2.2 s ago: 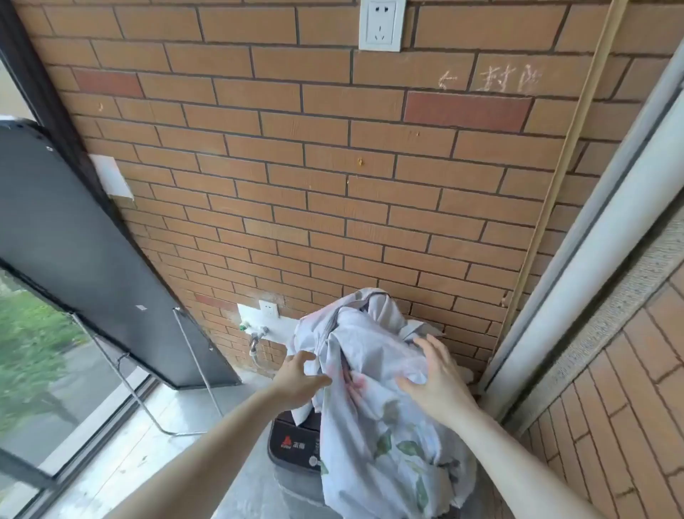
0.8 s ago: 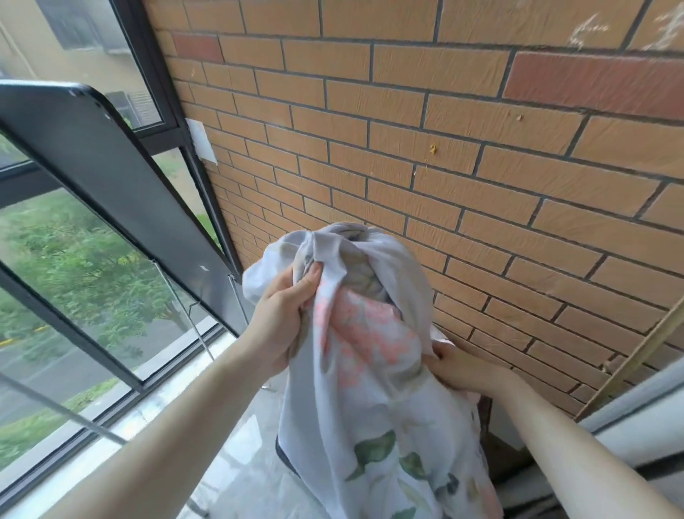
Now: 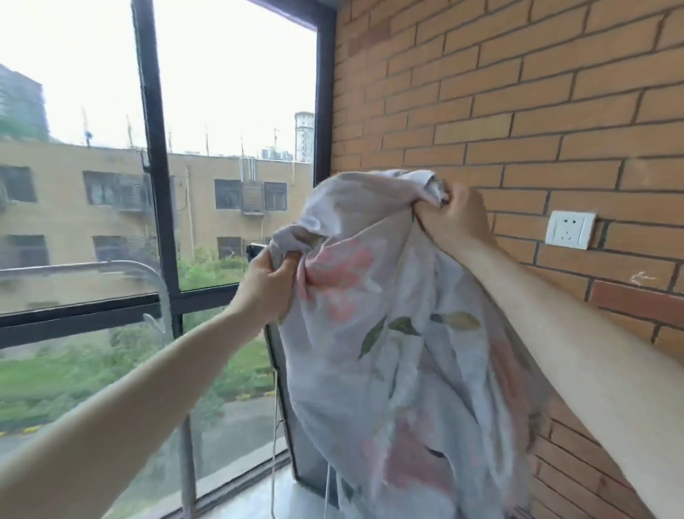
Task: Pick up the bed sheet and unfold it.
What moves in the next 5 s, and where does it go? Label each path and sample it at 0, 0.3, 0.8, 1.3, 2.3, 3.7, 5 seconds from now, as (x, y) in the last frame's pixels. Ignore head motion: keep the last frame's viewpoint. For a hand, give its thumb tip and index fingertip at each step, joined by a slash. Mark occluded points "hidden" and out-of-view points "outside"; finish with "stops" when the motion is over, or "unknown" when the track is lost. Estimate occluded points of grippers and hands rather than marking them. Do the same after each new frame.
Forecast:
grey floral bed sheet: (406, 342) (291, 298) (99, 367) outside hidden hidden outside
left hand: (294, 247)/(303, 254) (178, 170)/(184, 177) outside outside unknown
right hand: (421, 200)/(430, 213) (293, 48)/(283, 51) (179, 128)/(182, 143) (40, 314)/(40, 310) outside outside outside

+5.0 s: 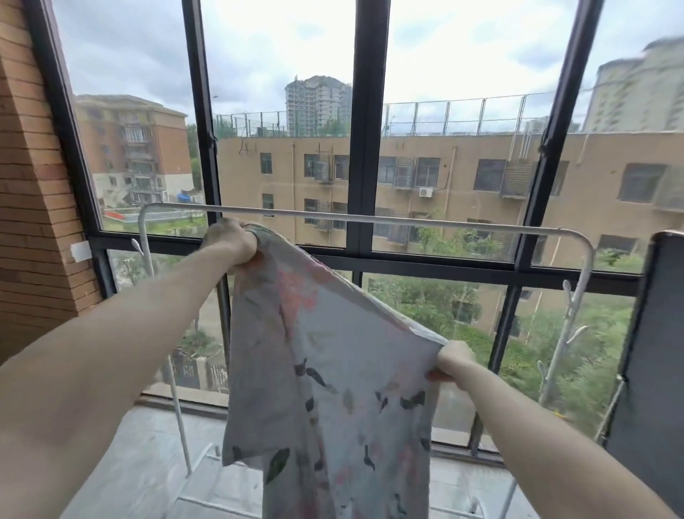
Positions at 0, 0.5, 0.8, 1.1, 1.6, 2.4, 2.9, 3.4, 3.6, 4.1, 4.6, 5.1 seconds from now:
grey floral bed sheet: (331, 385) (382, 260) (356, 290) (371, 327) (354, 377) (321, 368) (312, 402) (328, 423) (328, 429) (298, 346) (294, 409) (308, 416)
left hand: (250, 230)/(254, 238) (221, 127)/(218, 116) (266, 126)/(277, 124) (312, 122)/(313, 134) (332, 315)/(313, 296) (227, 197)/(229, 201) (302, 252)/(306, 260) (316, 407)/(298, 380) (313, 380)/(302, 367) (189, 205)/(195, 201) (258, 278)/(234, 264) (295, 310)/(286, 302)
right hand: (439, 357)/(438, 358) (501, 135)/(496, 140) (513, 143)/(494, 153) (487, 265)/(477, 259) (414, 253)/(401, 257) (421, 260)/(413, 268) (317, 299)/(317, 309) (329, 283)/(321, 292) (336, 284)/(325, 293) (344, 252)/(343, 258) (316, 283)/(317, 295) (304, 307)/(314, 313)

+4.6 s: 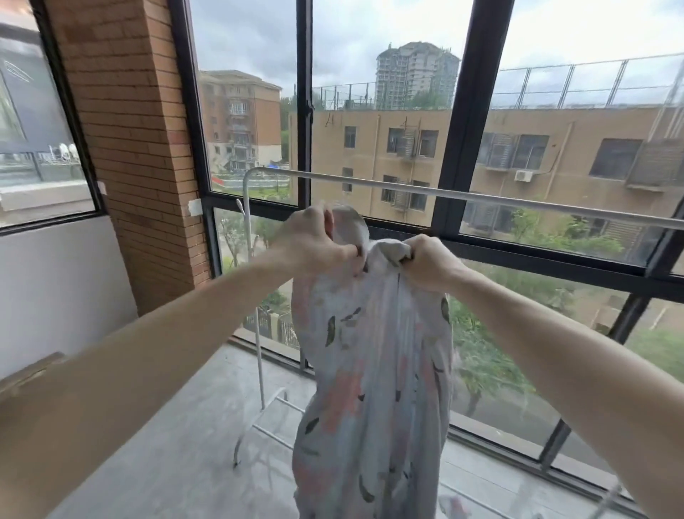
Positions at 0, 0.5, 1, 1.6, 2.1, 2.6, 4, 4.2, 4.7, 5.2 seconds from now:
grey floral bed sheet: (374, 380) (385, 390) (368, 426) (390, 403) (417, 435) (412, 432) (439, 410) (450, 408) (492, 438) (461, 417)
left hand: (353, 247)/(331, 231) (383, 284)/(373, 275) (379, 251)/(401, 262) (301, 269)/(304, 271) (425, 326)/(426, 315) (432, 276)/(430, 289) (440, 265)/(448, 270) (399, 263)/(395, 273) (498, 316)/(489, 315) (467, 267)/(449, 279)
right hand: (407, 260)/(408, 272) (392, 283)/(402, 290) (397, 465)/(394, 454) (561, 254)/(548, 262) (444, 259)/(451, 278) (450, 466)/(453, 464) (475, 466)/(480, 467) (564, 369)/(570, 395) (487, 297)/(515, 289) (561, 451)/(559, 448)

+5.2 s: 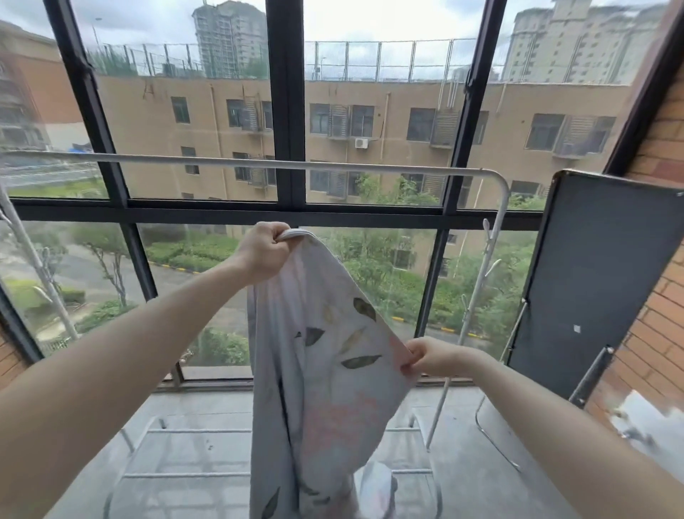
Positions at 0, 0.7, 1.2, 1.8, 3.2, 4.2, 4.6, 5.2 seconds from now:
grey floral bed sheet: (321, 380) (315, 362) (348, 370) (421, 282) (431, 204) (443, 225) (471, 232) (465, 249)
left hand: (297, 236)/(283, 253) (237, 251)/(224, 273) (295, 277)/(294, 288) (389, 176)/(372, 196) (408, 116)/(393, 125) (418, 158)/(418, 150) (484, 170)/(478, 175) (479, 166)/(487, 162)
right hand: (402, 372)/(401, 370) (452, 229)/(451, 238) (456, 209)/(456, 222) (550, 173)/(552, 173) (512, 135)/(503, 128) (478, 164)/(489, 181) (501, 169)/(499, 185) (521, 219)/(526, 207)

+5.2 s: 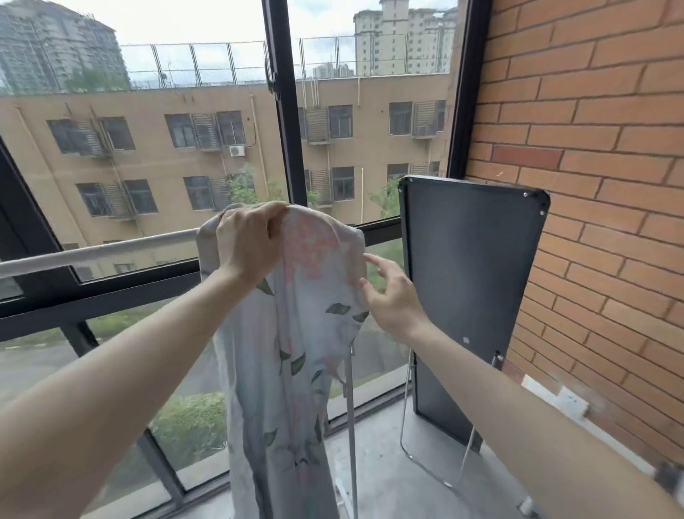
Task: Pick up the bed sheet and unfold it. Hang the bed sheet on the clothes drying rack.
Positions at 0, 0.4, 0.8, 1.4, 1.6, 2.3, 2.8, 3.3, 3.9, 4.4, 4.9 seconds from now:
grey floral bed sheet: (289, 358) (365, 416) outside outside outside (416, 459) (333, 429) (263, 248) (287, 295) (309, 301) (315, 302)
large light blue plastic clip: hidden hidden outside outside outside (504, 357) (407, 214) (396, 92) (365, 193) (339, 212) (364, 219)
left hand: (276, 215)/(290, 204) (390, 273)/(405, 265) (476, 355)/(492, 343) (525, 403)/(529, 392) (509, 397)/(515, 388) (377, 338)/(402, 338) (320, 354)/(319, 378) (181, 68)/(210, 47) (247, 212)/(266, 218) (314, 199)/(303, 221) (320, 214)/(281, 225)
right hand: (363, 281)/(367, 258) (487, 391)/(480, 368) (672, 518)/(655, 498) outside outside (463, 352)/(460, 352) (391, 225)/(383, 216) (385, 113)/(374, 104) (359, 193)/(358, 200) (337, 217)/(336, 220) (355, 228)/(352, 218)

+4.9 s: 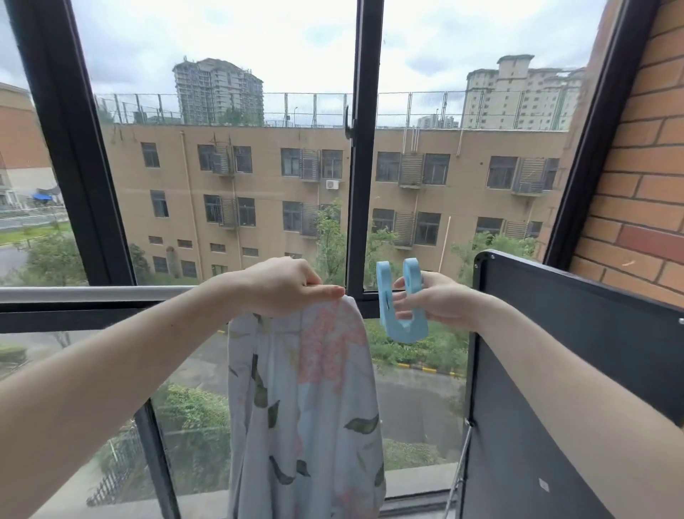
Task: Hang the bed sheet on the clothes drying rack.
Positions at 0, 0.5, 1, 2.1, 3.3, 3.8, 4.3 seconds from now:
grey floral bed sheet: (308, 407) (315, 417) (314, 426) (306, 429) (314, 427) (315, 422) (333, 404)
large light blue plastic clip: (402, 303) (409, 324) (421, 332) (397, 331) (416, 336) (438, 341) (397, 307)
left hand: (344, 287)/(293, 293) (354, 289)/(304, 301) (355, 290)/(304, 300) (354, 290)/(306, 301) (340, 270)/(309, 303) (314, 285)/(299, 320) (291, 250)/(314, 240)
right hand: (392, 307)/(394, 292) (407, 320)/(396, 296) (414, 338)/(423, 326) (384, 341)/(401, 324) (405, 338)/(412, 339) (433, 333)/(452, 352) (382, 306)/(370, 309)

